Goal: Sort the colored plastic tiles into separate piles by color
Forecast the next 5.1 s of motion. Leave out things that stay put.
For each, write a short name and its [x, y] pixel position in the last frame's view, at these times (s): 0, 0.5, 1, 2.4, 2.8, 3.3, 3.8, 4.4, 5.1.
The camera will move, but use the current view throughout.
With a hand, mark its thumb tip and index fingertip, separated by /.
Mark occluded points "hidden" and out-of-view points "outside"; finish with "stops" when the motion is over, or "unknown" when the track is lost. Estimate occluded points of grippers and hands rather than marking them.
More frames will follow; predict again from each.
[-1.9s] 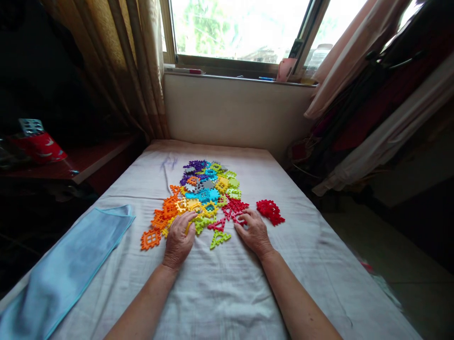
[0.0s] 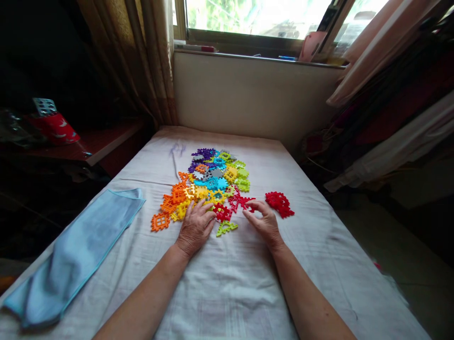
red plastic tile: [251, 209] [285, 205] hidden hidden hidden hidden hidden hidden hidden
red triangular tile: [243, 201] [243, 201] [246, 202] [253, 196] [264, 197] [297, 211] [295, 219] stops
left hand: [213, 219]/[217, 217] [213, 218]/[217, 217] [213, 219]/[217, 217] [213, 218]/[219, 215] [213, 219]/[218, 214] [214, 220]/[219, 218] [212, 221]/[220, 210] [214, 221]/[222, 210] [191, 245]/[203, 231]
right hand: [245, 210]/[246, 206] [280, 202]/[281, 199] [252, 208]/[249, 200] [250, 207]/[251, 207] [261, 201]/[260, 202] [292, 205]/[291, 206] [228, 218]/[227, 207] [223, 222]/[225, 206] [229, 218]/[234, 206]

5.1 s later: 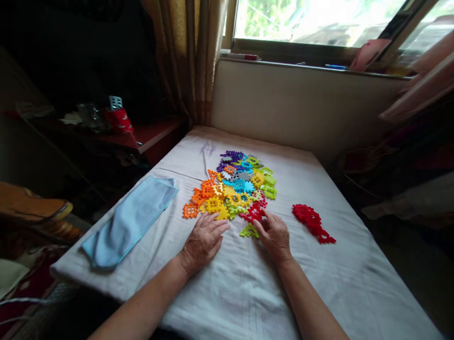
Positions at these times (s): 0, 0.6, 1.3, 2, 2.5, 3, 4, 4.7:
red square window tile: [255, 214] [256, 217] [254, 216] [252, 212] [250, 212] [277, 205] hidden hidden
left hand: [218, 236]/[230, 226] [143, 321]/[153, 300] unknown
right hand: [254, 220]/[259, 210] [253, 224]/[260, 212] [253, 222]/[258, 211] [254, 219]/[256, 207] [253, 219]/[255, 209] [280, 214]/[283, 205] [256, 212]/[259, 202] [265, 212]/[267, 214]

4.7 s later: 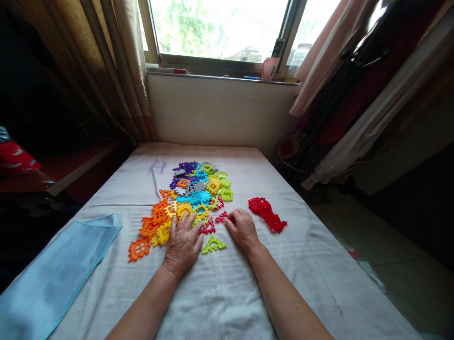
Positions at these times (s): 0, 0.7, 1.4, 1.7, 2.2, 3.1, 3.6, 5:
red triangular tile: [222, 218] [245, 205] hidden hidden hidden hidden hidden hidden
red triangular tile: [209, 228] [209, 228] [209, 228] [209, 231] [247, 206] [257, 218] hidden [256, 219]
left hand: [201, 234]/[204, 224] [204, 236]/[206, 230] [203, 235]/[206, 229] [203, 235]/[207, 230] [209, 247]/[213, 235] [200, 243]/[208, 238] stops
right hand: [224, 219]/[227, 221] [246, 210]/[249, 209] [230, 220]/[227, 216] [210, 234]/[207, 223] [253, 208]/[254, 205] [264, 210]/[262, 206] [241, 217]/[238, 214] unknown

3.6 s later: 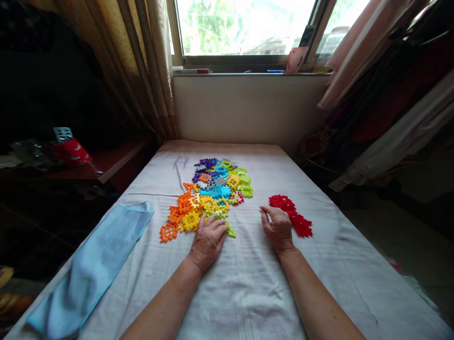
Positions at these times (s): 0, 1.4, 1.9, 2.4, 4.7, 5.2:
eyeglasses: hidden hidden hidden [208, 234] [88, 261] [88, 261]
left hand: [224, 233]/[230, 229] [222, 232]/[228, 228] [222, 232]/[228, 227] [225, 227]/[223, 223] unknown

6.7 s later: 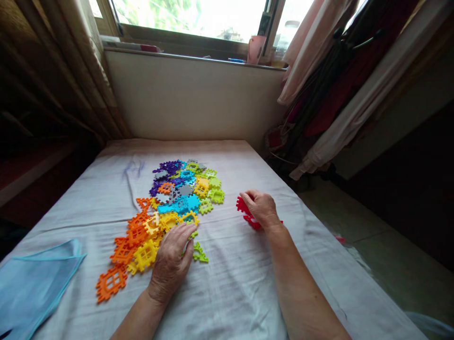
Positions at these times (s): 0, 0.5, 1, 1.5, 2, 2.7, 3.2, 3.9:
pile of red tiles: [255, 215] [255, 215] [255, 215] [255, 215] [255, 215] [236, 181] [232, 165] [232, 167]
yellow square frame tile: [189, 219] [189, 219] [189, 219] [191, 219] [210, 218] [219, 222] stops
left hand: [190, 241]/[197, 227] [186, 240]/[194, 228] [130, 234]/[134, 221] [133, 236]/[139, 227] [135, 239]/[142, 230] stops
right hand: [241, 193]/[242, 199] [247, 218]/[262, 201] [222, 203]/[225, 193] [196, 222]/[197, 221] [216, 219]/[217, 223] [228, 181]/[241, 173] [230, 166]/[240, 158] [229, 172]/[229, 163]

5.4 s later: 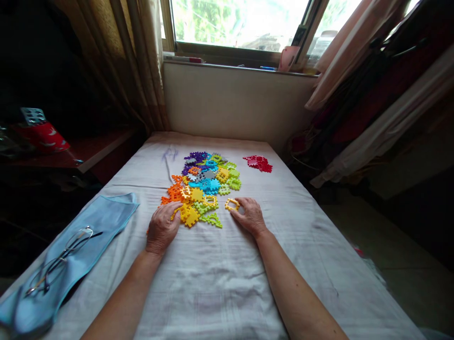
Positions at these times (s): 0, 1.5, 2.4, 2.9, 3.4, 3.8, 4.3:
yellow square frame tile: [233, 205] hidden [240, 204] [240, 204] [251, 200] [256, 201] [256, 201]
yellow square frame tile: [209, 201] [209, 201] [213, 203] [241, 203] [253, 199] [262, 203] [262, 203]
bunch of lime green tiles: [233, 181] [233, 181] [233, 181] [233, 181] [233, 181] [229, 179] [215, 177]
left hand: [179, 213]/[183, 207] [189, 218]/[196, 213] [159, 195]/[160, 192] [159, 195]/[161, 192] [160, 196]/[161, 191] [163, 193]/[163, 188] [168, 193]/[168, 187]
right hand: [233, 210]/[234, 201] [227, 208]/[221, 201] [216, 210]/[214, 208] [240, 209]/[240, 206] [248, 201]/[246, 197] [226, 175]/[230, 171] [212, 179]/[212, 172]

